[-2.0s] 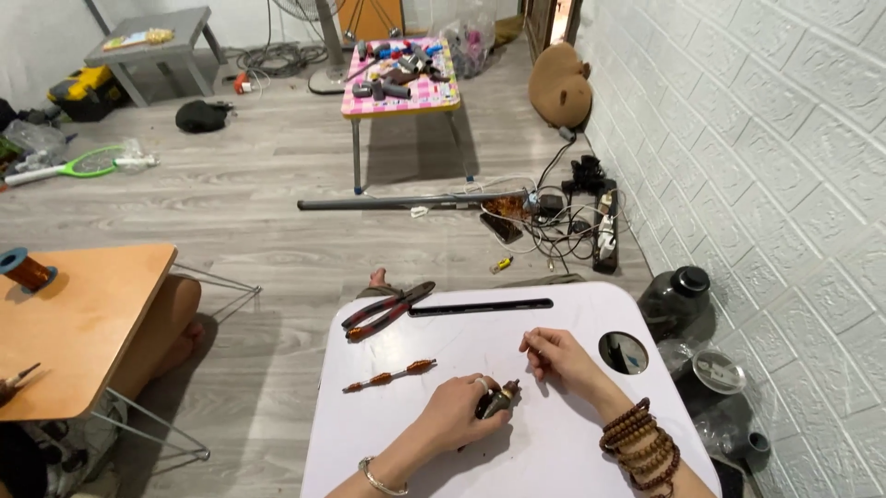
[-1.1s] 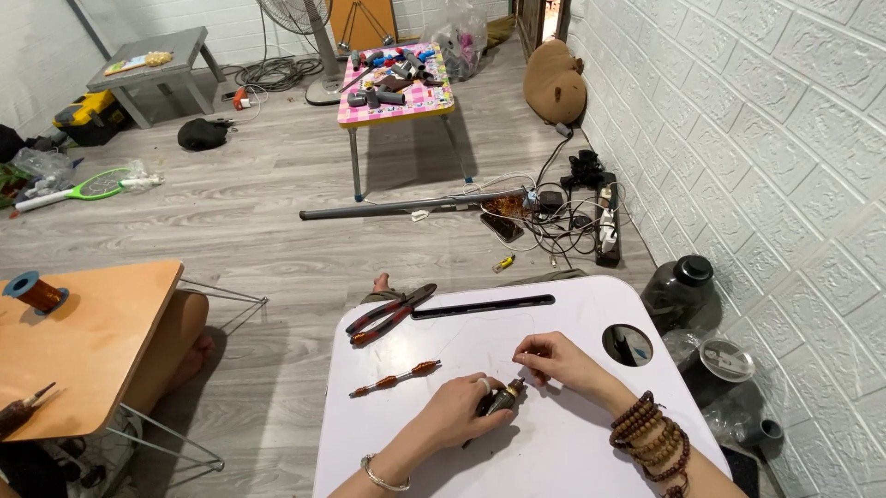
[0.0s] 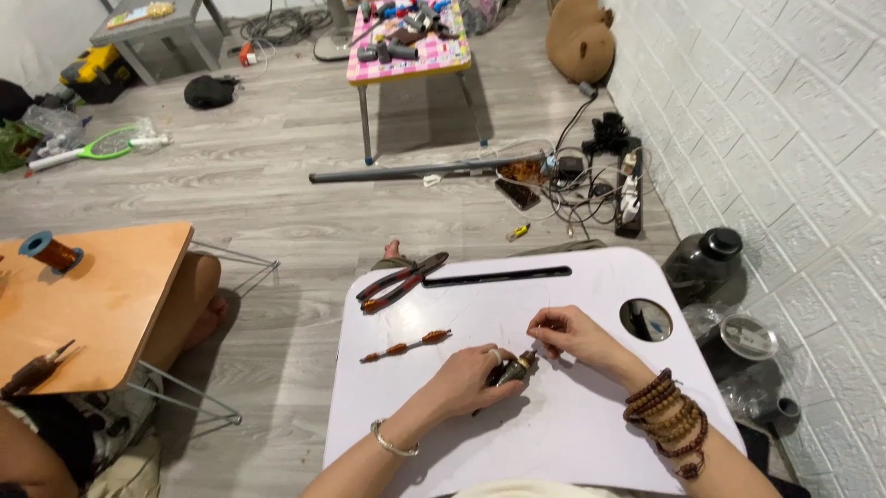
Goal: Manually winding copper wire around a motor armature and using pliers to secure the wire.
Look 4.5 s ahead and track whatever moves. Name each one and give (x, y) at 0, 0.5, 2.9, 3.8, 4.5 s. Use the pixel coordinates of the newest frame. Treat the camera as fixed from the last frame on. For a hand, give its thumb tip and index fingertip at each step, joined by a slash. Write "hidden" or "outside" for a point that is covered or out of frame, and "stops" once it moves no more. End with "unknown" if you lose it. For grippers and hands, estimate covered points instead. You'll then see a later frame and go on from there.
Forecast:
dark motor armature: (512, 371) (514, 372) (420, 322) (493, 316) (500, 328)
thin copper wire strand: (530, 325) (528, 324) (712, 247) (589, 296) (589, 300)
left hand: (519, 387)/(510, 367) (532, 392)/(508, 361) (445, 334)/(433, 329) (524, 337)/(529, 290) (531, 345)/(542, 307)
right hand: (532, 335)/(531, 342) (534, 333)/(530, 334) (777, 195)/(756, 181) (598, 326)/(576, 321) (599, 339)/(579, 328)

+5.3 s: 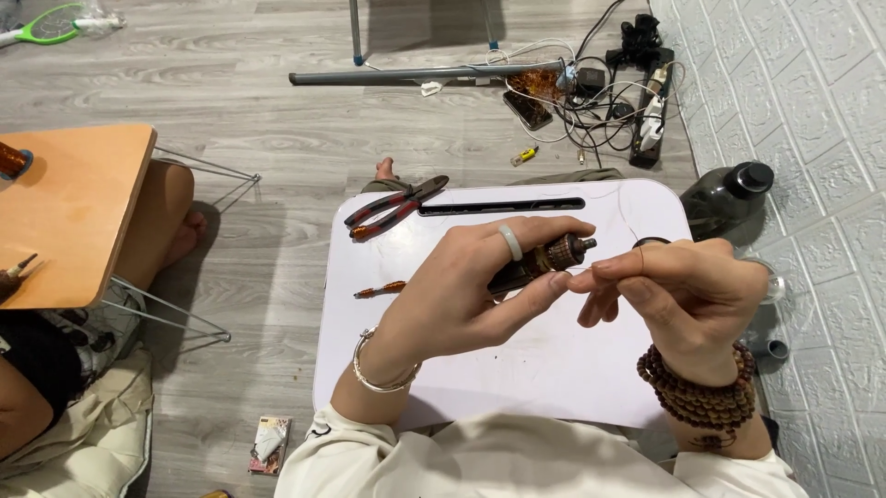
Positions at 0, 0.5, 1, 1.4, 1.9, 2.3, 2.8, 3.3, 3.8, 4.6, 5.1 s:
dark motor armature: (529, 267) (527, 270) (532, 273) (538, 274) (542, 274) (543, 274) (542, 274) (539, 276) (549, 273) stops
thin copper wire strand: (633, 234) (605, 245) (631, 247) (632, 243) (633, 240) (631, 240) (629, 238) (626, 251) (637, 242) stops
left hand: (564, 286)/(584, 232) (563, 289)/(583, 242) (564, 293)/(581, 244) (568, 292)/(582, 249) (569, 290)/(584, 245) (567, 293)/(577, 247) (570, 291)/(575, 251) (563, 291)/(562, 261) (569, 288)/(573, 255) (567, 289)/(568, 260) (568, 289)/(568, 264)
right hand: (625, 288)/(609, 268) (613, 284)/(608, 263) (598, 282)/(608, 269) (601, 288)/(612, 276) (605, 283)/(614, 277) (604, 281)/(613, 273) (599, 280)/(607, 273) (592, 290)/(605, 280) (593, 291)/(607, 282) (592, 292)/(607, 282) (600, 294)/(608, 280)

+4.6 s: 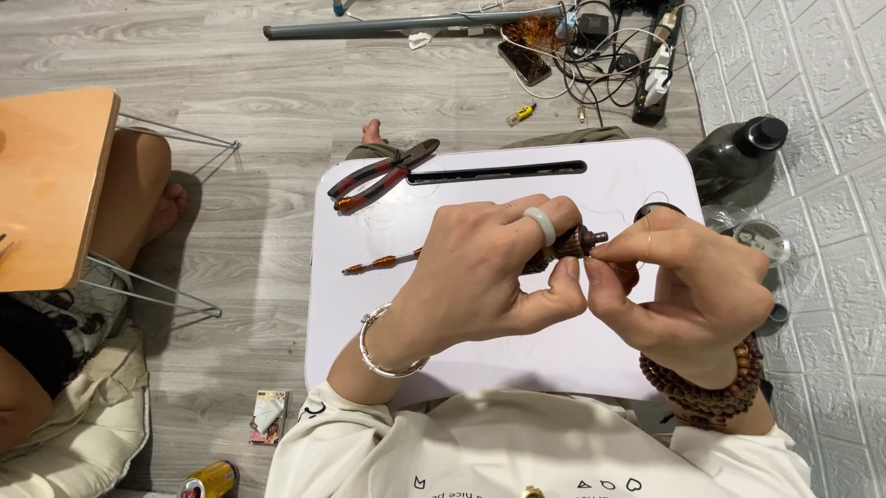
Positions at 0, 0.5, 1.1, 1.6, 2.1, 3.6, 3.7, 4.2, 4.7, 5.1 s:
dark motor armature: (548, 253) (549, 252) (544, 247) (535, 241) (531, 236) (530, 274) (533, 265) (537, 230) (529, 215) (532, 223)
thin copper wire strand: (647, 213) (647, 213) (639, 210) (628, 190) (570, 247) (555, 244) (558, 237) (565, 224) stops
left hand: (566, 267)/(567, 236) (566, 267)/(567, 239) (564, 262)/(564, 231) (555, 255)/(555, 229) (548, 250)/(549, 224) (550, 290)/(536, 284) (551, 282)/(536, 276) (559, 237)/(541, 223) (555, 224)/(549, 198) (557, 221)/(563, 216)
right hand: (592, 267)/(609, 257) (601, 270)/(610, 255) (593, 257)/(603, 245) (592, 248)/(598, 252) (591, 264)/(584, 250) (570, 247)/(569, 241) (570, 243)/(570, 236) (578, 236)/(577, 222) (578, 229)/(575, 222) (577, 220)/(570, 226)

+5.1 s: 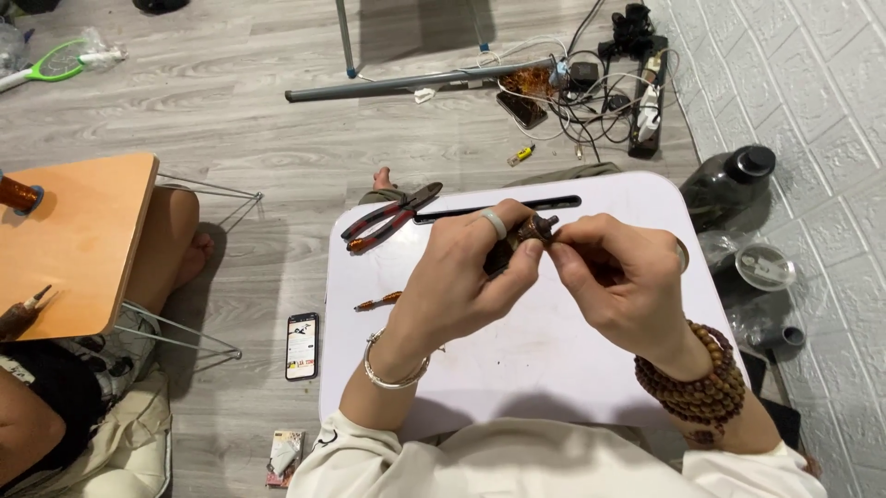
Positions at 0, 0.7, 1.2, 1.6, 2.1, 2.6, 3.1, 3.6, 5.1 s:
dark motor armature: (514, 243) (518, 241) (521, 246) (525, 265) (512, 257) (511, 254) (513, 257) (511, 256) (509, 238)
thin copper wire strand: (550, 243) (546, 248) (552, 253) (571, 218) (565, 229) (558, 241) (551, 253) (547, 255) (548, 243)
left hand: (534, 241)/(542, 236) (521, 250)/(534, 260) (520, 251)/(535, 265) (533, 282)/(535, 268) (522, 271)/(523, 256) (523, 269)/(529, 248) (525, 271)/(523, 259) (527, 271)/(521, 258) (522, 251)/(523, 253)
right hand: (557, 239)/(551, 245) (554, 246)/(549, 260) (554, 250)/(558, 267) (601, 211)/(608, 212) (566, 269)/(554, 182) (551, 270)/(575, 230) (556, 262)/(564, 254) (554, 260)/(558, 252) (570, 233)/(559, 241)

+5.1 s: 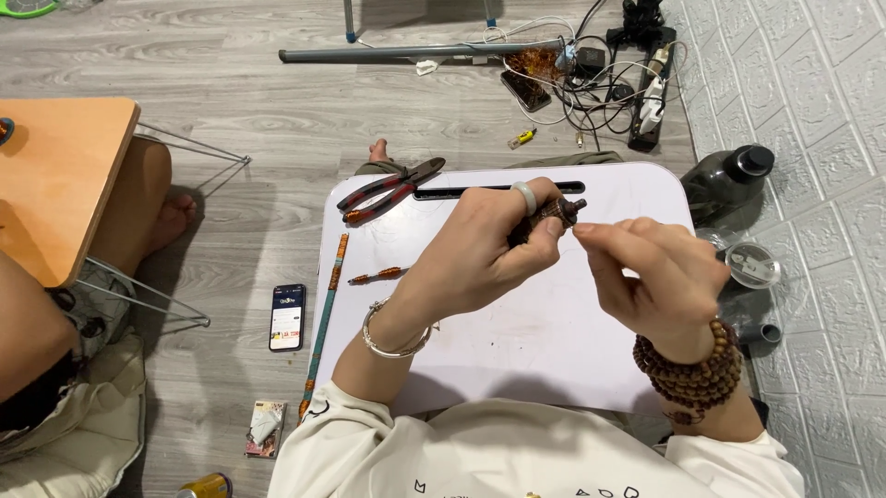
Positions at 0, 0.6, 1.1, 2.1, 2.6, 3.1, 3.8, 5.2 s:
dark motor armature: (537, 221) (537, 224) (543, 281) (527, 223) (533, 227) (540, 227) (539, 229) (545, 208)
thin copper wire strand: (572, 231) (582, 298) (576, 245) (571, 232) (570, 230) (570, 230) (572, 233) (571, 211)
left hand: (550, 236)/(550, 238) (548, 229)/(552, 247) (572, 287)/(555, 291) (553, 231)/(543, 205) (549, 240)/(552, 227) (554, 223)/(554, 250) (555, 229)/(551, 257) (553, 206)/(580, 194)
right hand: (593, 223)/(585, 229) (583, 230)/(585, 222) (581, 231)/(576, 233) (578, 233)/(583, 234) (576, 232)/(581, 222) (578, 224)/(574, 228) (574, 227)/(573, 229) (580, 210)/(581, 214)

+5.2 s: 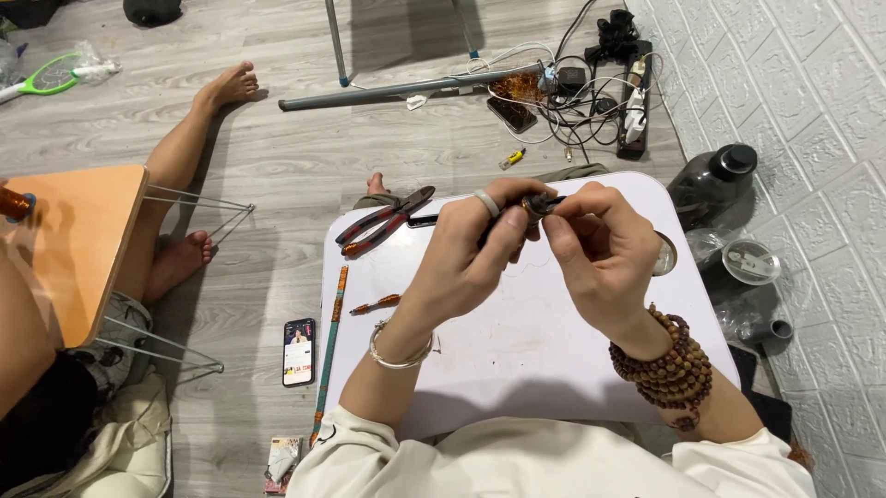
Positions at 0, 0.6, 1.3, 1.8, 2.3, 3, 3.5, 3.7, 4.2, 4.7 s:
thin copper wire strand: (543, 216) (546, 223) hidden hidden (553, 219) (535, 222) (528, 254) (525, 260) (523, 270) (530, 227)
left hand: (521, 212)/(547, 199) (524, 227)/(537, 225) (542, 225)/(542, 196) (540, 217)/(549, 182) (532, 226)/(559, 181) (521, 230)/(545, 202) (531, 224)/(535, 190) (531, 216)/(537, 184) (518, 219)/(540, 190) (516, 224)/(536, 198)
right hand: (551, 214)/(553, 217) (552, 218)/(556, 219) (599, 208)/(609, 213) (590, 209)/(598, 208) (561, 224)/(568, 220) (540, 222)/(541, 224) (546, 224)/(557, 220) (545, 221)/(554, 216) (539, 225)/(544, 220) (538, 221)/(537, 224)

